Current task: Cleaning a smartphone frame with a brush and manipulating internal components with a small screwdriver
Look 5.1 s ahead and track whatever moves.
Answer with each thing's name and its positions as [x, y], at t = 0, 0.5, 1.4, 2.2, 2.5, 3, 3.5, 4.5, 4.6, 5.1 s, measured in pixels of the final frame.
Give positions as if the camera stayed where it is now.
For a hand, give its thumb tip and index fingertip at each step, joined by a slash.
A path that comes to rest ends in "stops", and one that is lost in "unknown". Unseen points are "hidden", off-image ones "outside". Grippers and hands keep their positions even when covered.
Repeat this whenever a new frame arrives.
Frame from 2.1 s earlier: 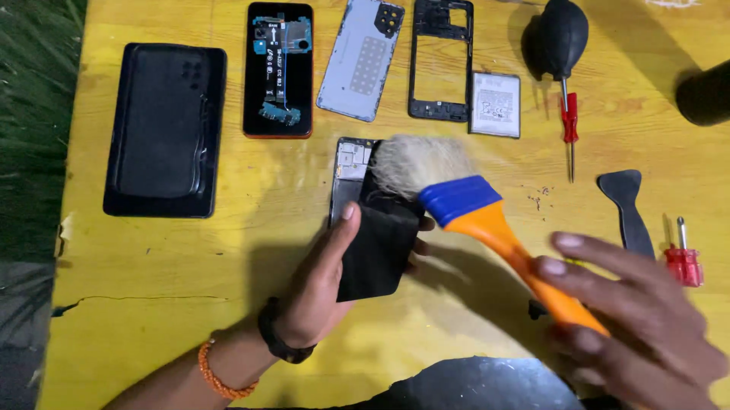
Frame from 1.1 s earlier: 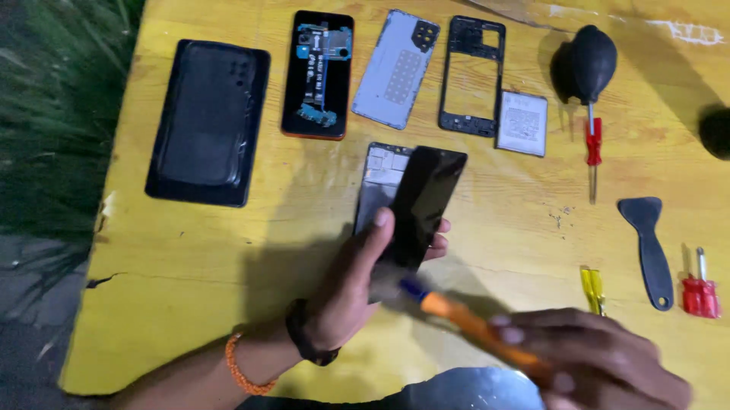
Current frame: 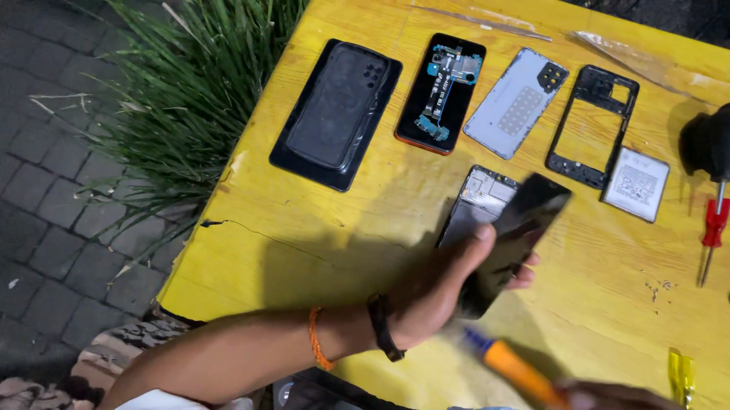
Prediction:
orange-handled paintbrush: [516, 369] [509, 360] [497, 344] [576, 339] [514, 351] [524, 353] [517, 345] [506, 360] [515, 395] [522, 379]
black phone screen panel: [513, 244] [505, 238] [511, 248] [514, 265] [502, 254] [504, 254] [502, 251] [496, 260] [503, 267] [504, 269]
left hand: [487, 228]/[533, 246] [477, 224]/[524, 238] [471, 255]/[508, 260] [489, 243]/[539, 264] [473, 240]/[512, 263] [473, 248]/[516, 260] [470, 247]/[507, 258] [471, 248]/[510, 264] [478, 247]/[527, 270] [477, 249]/[528, 272]

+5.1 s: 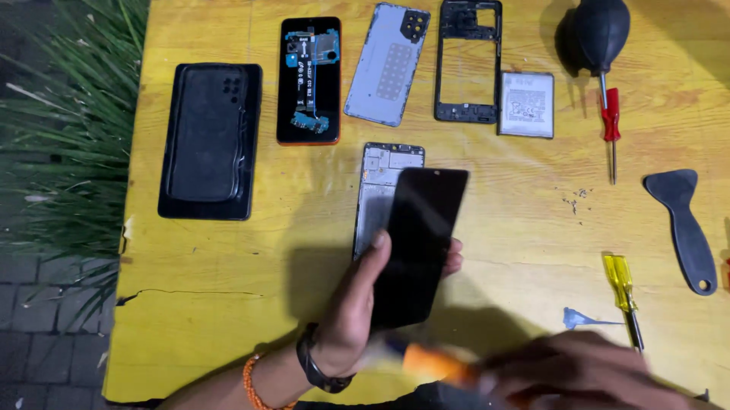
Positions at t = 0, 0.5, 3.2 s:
orange-handled paintbrush: [443, 364] [448, 357] outside
black phone screen panel: [417, 247] [424, 248] [319, 219]
left hand: [381, 238]/[444, 239] [383, 242]/[445, 237] [339, 259]/[299, 200]
right hand: outside/[518, 408] outside/[509, 399] outside

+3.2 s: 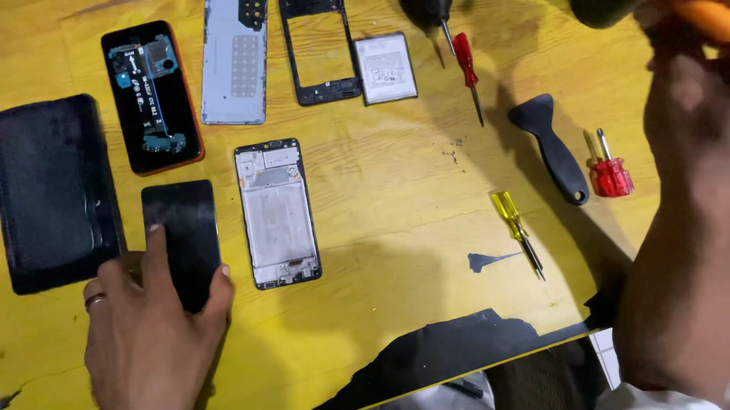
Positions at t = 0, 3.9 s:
orange-handled paintbrush: [701, 16] [501, 24]
black phone screen panel: [185, 241] [168, 256]
left hand: [220, 275]/[155, 229] [158, 346]/[156, 301]
right hand: [664, 7]/[658, 4] [491, 145]/[470, 129]

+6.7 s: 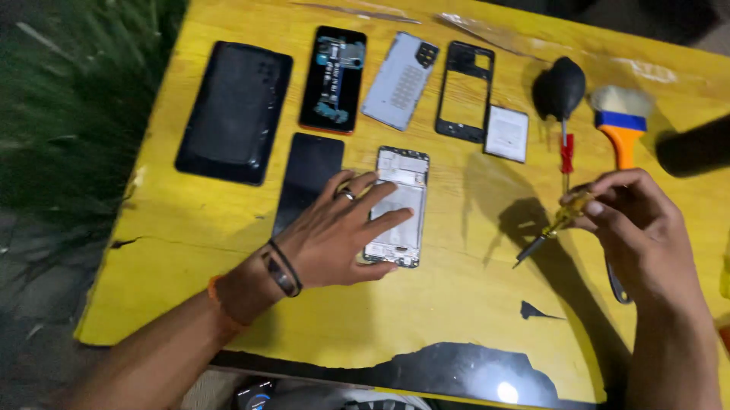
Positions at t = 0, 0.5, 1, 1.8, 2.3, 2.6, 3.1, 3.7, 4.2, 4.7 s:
small yellow screwdriver: [553, 228] [570, 217] [537, 212] [457, 259] [471, 253] [503, 238] [508, 231] [534, 223] [498, 231] [478, 253]
left hand: [392, 267]/[407, 214] [396, 267]/[414, 214] [411, 262]/[417, 223] [412, 252]/[413, 247] [413, 254]/[416, 237] [395, 246]/[413, 202] [387, 257]/[399, 196] [398, 259]/[409, 202] [402, 265]/[418, 198] [392, 284]/[410, 194]
right hand: [591, 205]/[595, 192] [612, 199]/[606, 182] [585, 199]/[582, 184] [499, 275]/[497, 253] [502, 268]/[511, 240] [536, 245]/[546, 219] [542, 236]/[555, 214] [573, 229]/[596, 214] [504, 221]/[507, 197] [471, 224]/[475, 208]

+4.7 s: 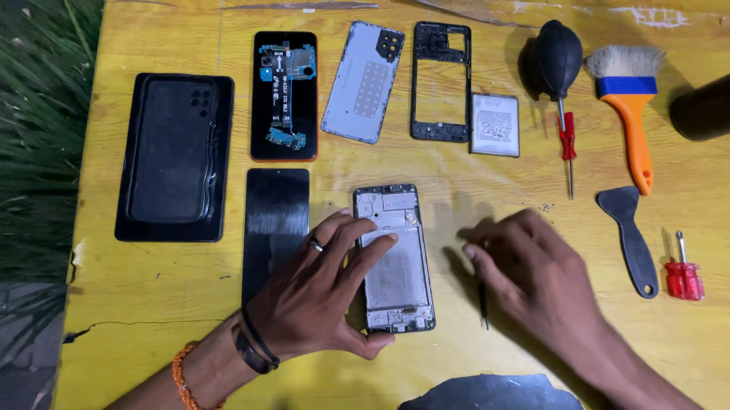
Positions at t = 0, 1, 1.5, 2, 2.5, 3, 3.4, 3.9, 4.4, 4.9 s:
orange-handled paintbrush: [630, 108] [630, 108] [646, 110] [588, 191] [505, 234] [473, 265] [455, 272] [506, 246] [457, 273] [501, 250]
silver smartphone frame: [394, 257] [362, 255] [366, 268] [366, 268] [369, 268] [370, 280] [372, 282] [376, 268] [373, 276] [376, 269]
small yellow screwdriver: [482, 290] [481, 268] stops
left hand: [389, 338]/[391, 239] [327, 263]/[379, 219] [328, 265]/[379, 227] [334, 253]/[384, 228] [339, 256]/[382, 234] [348, 266]/[393, 267] [350, 267]/[392, 281] [348, 256]/[392, 227] [347, 263]/[396, 273] [349, 258]/[391, 227]
right hand: [469, 257]/[471, 234] [652, 117]/[658, 107] [642, 147]/[670, 127] [711, 201]/[705, 203] [606, 293]/[591, 288] [631, 385]/[605, 354] [540, 331]/[539, 359] [564, 308]/[528, 272] [548, 350]/[497, 310] [544, 318]/[500, 281]

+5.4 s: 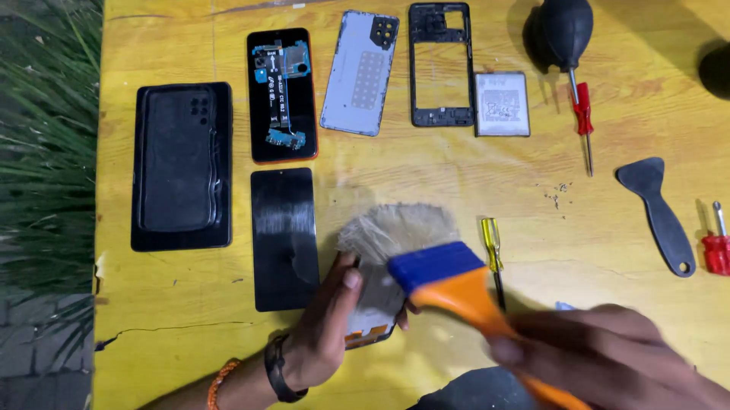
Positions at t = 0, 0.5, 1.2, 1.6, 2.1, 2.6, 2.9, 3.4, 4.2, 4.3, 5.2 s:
orange-handled paintbrush: [462, 298] [519, 239] [510, 229] [479, 255] [510, 245] [453, 323] [397, 396] [382, 402] [391, 346] [360, 401] [373, 368]
silver smartphone frame: [380, 285] [382, 269] [383, 271] [382, 271] [383, 274] [378, 257] [370, 257] [366, 257] [365, 252] [368, 256] [366, 250]
left hand: [355, 274]/[402, 299] [349, 265]/[391, 230] [350, 263]/[391, 223] [350, 260]/[385, 209] [348, 274]/[395, 234] [335, 270]/[346, 222] [328, 250]/[396, 233] [323, 248]/[396, 236] [324, 243]/[400, 241] [323, 245]/[395, 230] [324, 238]/[382, 216]
right hand: [549, 399]/[498, 345] [555, 291]/[526, 271] [569, 327]/[533, 274] [500, 335]/[503, 319] [533, 303]/[511, 270] outside/[458, 372] outside outside [445, 406]/[416, 378] [418, 409]/[384, 386] [405, 409]/[385, 384]

